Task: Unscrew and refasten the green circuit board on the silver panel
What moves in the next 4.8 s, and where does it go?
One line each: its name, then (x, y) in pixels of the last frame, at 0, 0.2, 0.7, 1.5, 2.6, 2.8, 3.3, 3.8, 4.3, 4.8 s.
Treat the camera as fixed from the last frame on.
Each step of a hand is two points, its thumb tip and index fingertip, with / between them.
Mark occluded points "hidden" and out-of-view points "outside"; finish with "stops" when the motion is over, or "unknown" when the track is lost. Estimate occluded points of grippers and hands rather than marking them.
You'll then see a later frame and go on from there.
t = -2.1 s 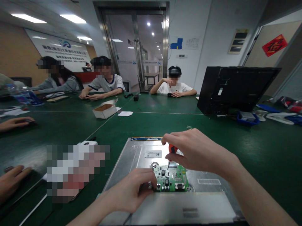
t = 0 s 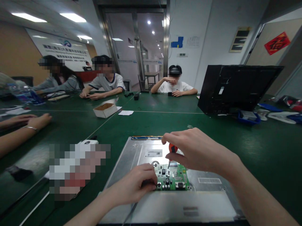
orange-handled screwdriver: (173, 151) (173, 150) (171, 154) (158, 170) (158, 172) (159, 173) (157, 171) stops
right hand: (168, 155)/(167, 149) (168, 156)/(167, 149) (168, 161)/(164, 154) (155, 175)/(156, 171) (153, 179)/(155, 172) (157, 184)/(156, 175) (153, 177)/(155, 172) (154, 178)/(156, 173) (159, 179)/(158, 174) (160, 179)/(157, 173)

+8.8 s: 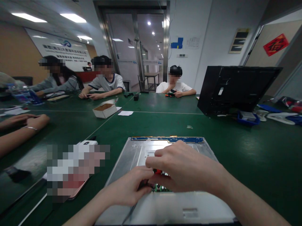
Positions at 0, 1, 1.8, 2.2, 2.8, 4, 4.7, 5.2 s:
right hand: (155, 178)/(157, 175) (155, 177)/(157, 173) (160, 183)/(156, 176) (160, 183)/(157, 177) (156, 181)/(157, 175) (156, 182)/(158, 172) (159, 180)/(156, 174) (159, 179)/(157, 173)

